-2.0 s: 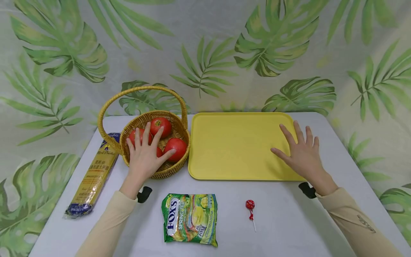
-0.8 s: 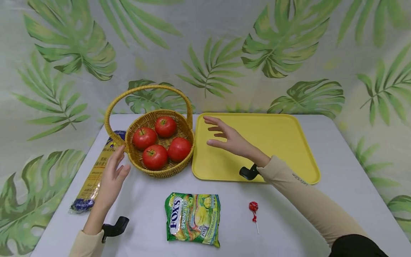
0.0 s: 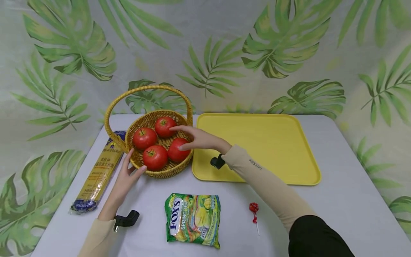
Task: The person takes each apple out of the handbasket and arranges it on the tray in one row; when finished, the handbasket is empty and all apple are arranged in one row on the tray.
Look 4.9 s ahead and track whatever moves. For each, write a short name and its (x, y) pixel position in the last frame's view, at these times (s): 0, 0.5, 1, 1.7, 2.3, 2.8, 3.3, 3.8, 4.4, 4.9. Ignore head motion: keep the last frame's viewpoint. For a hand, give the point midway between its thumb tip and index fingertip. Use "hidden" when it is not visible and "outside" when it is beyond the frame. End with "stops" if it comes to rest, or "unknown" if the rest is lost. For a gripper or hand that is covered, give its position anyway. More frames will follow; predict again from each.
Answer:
red apple: (179, 150) (179, 150) (178, 150) (179, 142) (204, 132) (212, 134) (209, 139) stops
right hand: (178, 138) (169, 147) (173, 148) (179, 142) (204, 130) (213, 131) (210, 138) (209, 136) (188, 131) (162, 145)

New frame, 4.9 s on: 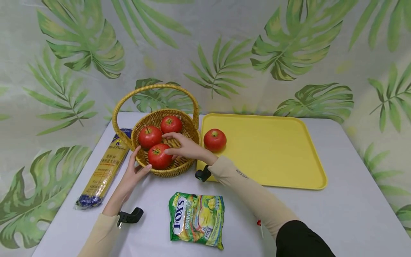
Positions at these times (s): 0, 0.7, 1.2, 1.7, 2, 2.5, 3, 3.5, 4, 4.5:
red apple: (160, 156) (160, 157) (165, 149) (184, 132) (207, 127) (239, 131) (241, 140) stops
right hand: (168, 144) (158, 154) (164, 146) (184, 128) (208, 122) (240, 126) (242, 136) (242, 138) (243, 131) (211, 129)

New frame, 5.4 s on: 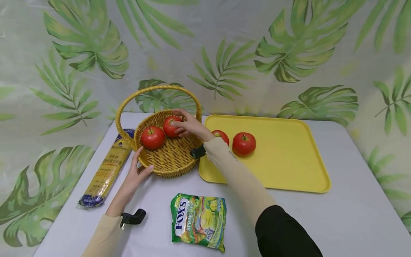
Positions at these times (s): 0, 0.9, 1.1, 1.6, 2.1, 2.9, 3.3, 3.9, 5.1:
red apple: (173, 127) (172, 127) (173, 128) (172, 128) (169, 129) (201, 135) (236, 130) (271, 135) (273, 147)
right hand: (175, 117) (174, 123) (175, 123) (175, 123) (171, 123) (204, 128) (241, 123) (276, 128) (279, 141)

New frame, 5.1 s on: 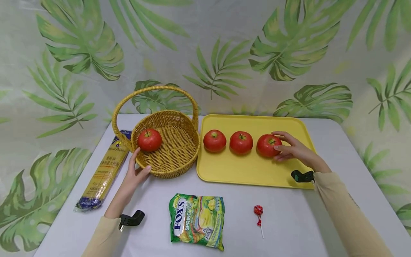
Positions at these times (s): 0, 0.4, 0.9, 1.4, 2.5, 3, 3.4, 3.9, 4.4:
red apple: (149, 141) (149, 141) (149, 141) (149, 141) (149, 141) (148, 141) (152, 141) (159, 136) (184, 136)
right hand: (275, 139) (269, 133) (229, 135) (188, 134) (158, 133) (154, 134) (155, 134) (162, 128) (187, 128)

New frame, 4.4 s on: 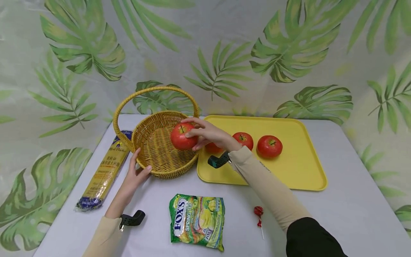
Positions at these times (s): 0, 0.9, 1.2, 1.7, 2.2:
red apple: (184, 136) (249, 130) (268, 132) (297, 139) (299, 150)
right hand: (187, 128) (254, 122) (274, 124) (303, 132) (305, 143)

